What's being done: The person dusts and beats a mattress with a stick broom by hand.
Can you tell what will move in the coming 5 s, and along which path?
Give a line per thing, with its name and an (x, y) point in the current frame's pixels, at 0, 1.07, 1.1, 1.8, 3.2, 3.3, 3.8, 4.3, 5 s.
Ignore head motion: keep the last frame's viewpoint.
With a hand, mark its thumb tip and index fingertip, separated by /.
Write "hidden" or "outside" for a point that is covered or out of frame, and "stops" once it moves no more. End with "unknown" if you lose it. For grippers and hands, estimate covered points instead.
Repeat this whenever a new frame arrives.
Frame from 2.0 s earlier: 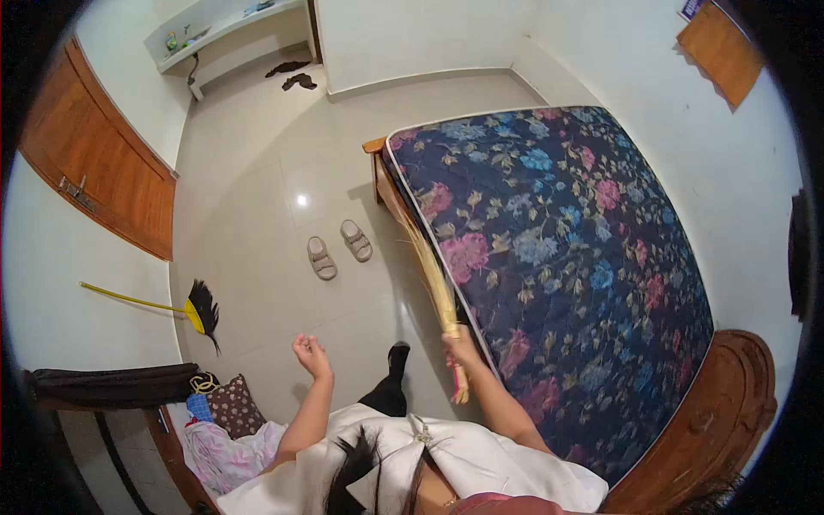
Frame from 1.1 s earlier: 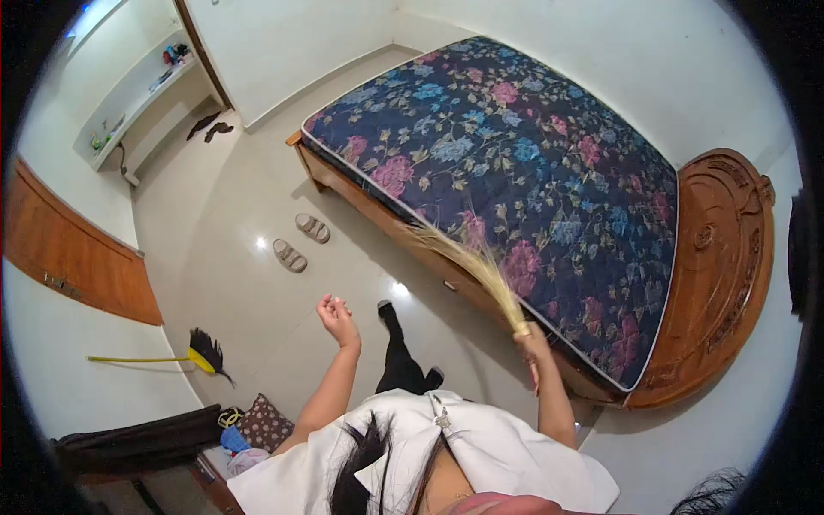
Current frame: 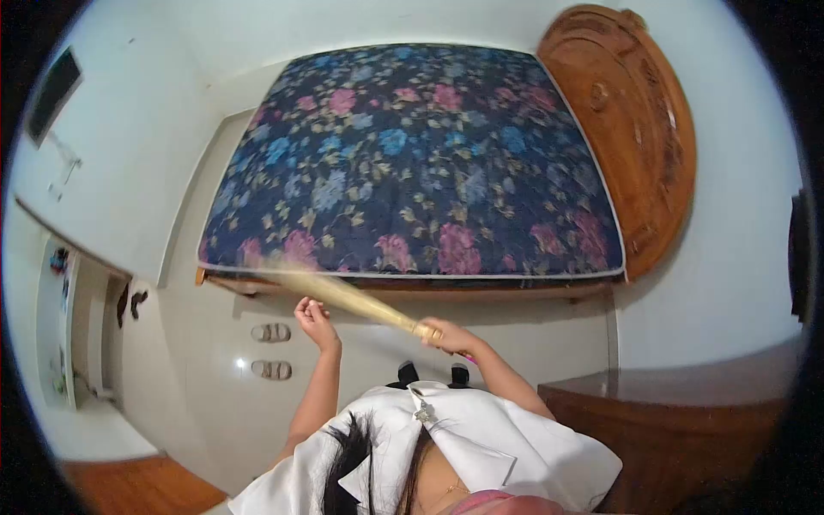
straw stick broom with pink handle: (358, 304) (569, 219) (554, 220) (498, 239) (423, 210) (417, 188) (422, 227) (406, 261) (282, 226)
left hand: (312, 302)/(310, 299) (482, 236)/(478, 232) (489, 233)/(486, 229) (478, 209)/(475, 207) (426, 208)/(418, 209) (424, 210)/(416, 211) (424, 237)/(416, 238) (400, 268)/(392, 270) (312, 297)/(314, 295)
right hand: (428, 344)/(423, 330) (562, 297)/(569, 286) (558, 297)/(563, 285) (529, 276)/(527, 274) (466, 203)/(446, 200) (460, 193)/(443, 184) (465, 214)/(445, 212) (452, 246)/(433, 241) (346, 255)/(344, 254)

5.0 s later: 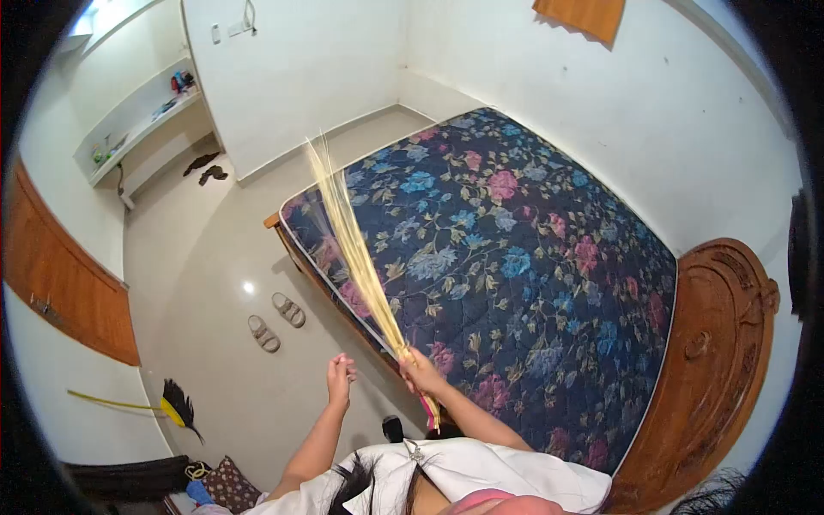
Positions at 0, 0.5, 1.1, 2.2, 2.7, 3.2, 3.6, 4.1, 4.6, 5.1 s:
straw stick broom with pink handle: (368, 286) (317, 322) (298, 308) (609, 289) (593, 208) (438, 179) (455, 234) (424, 260) (347, 303) (333, 300)
left hand: (343, 359)/(345, 356) (332, 327)/(338, 328) (328, 310)/(333, 312) (466, 273)/(460, 270) (461, 265)/(444, 241) (453, 268)/(444, 242) (433, 337)/(430, 307) (358, 386)/(359, 389) (335, 420)/(338, 430) (303, 411)/(304, 415)
right hand: (398, 362)/(398, 354) (409, 378)/(394, 375) (424, 343)/(408, 343) (575, 293)/(583, 295) (567, 227)/(577, 226) (479, 219)/(477, 205) (455, 272)/(459, 266) (406, 306)/(409, 300) (372, 343)/(369, 333) (344, 336)/(347, 319)

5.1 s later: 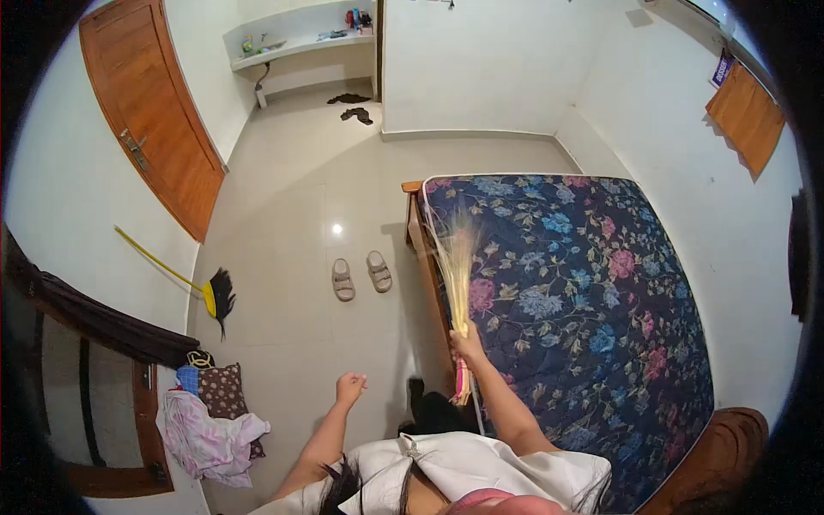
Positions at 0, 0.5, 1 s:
straw stick broom with pink handle: (460, 296) (386, 277) (369, 221)
left hand: (365, 376)/(363, 379) (334, 310)/(332, 314) (302, 269)/(303, 276)
right hand: (453, 332)/(462, 318) (410, 297)/(408, 285) (383, 240)/(387, 230)

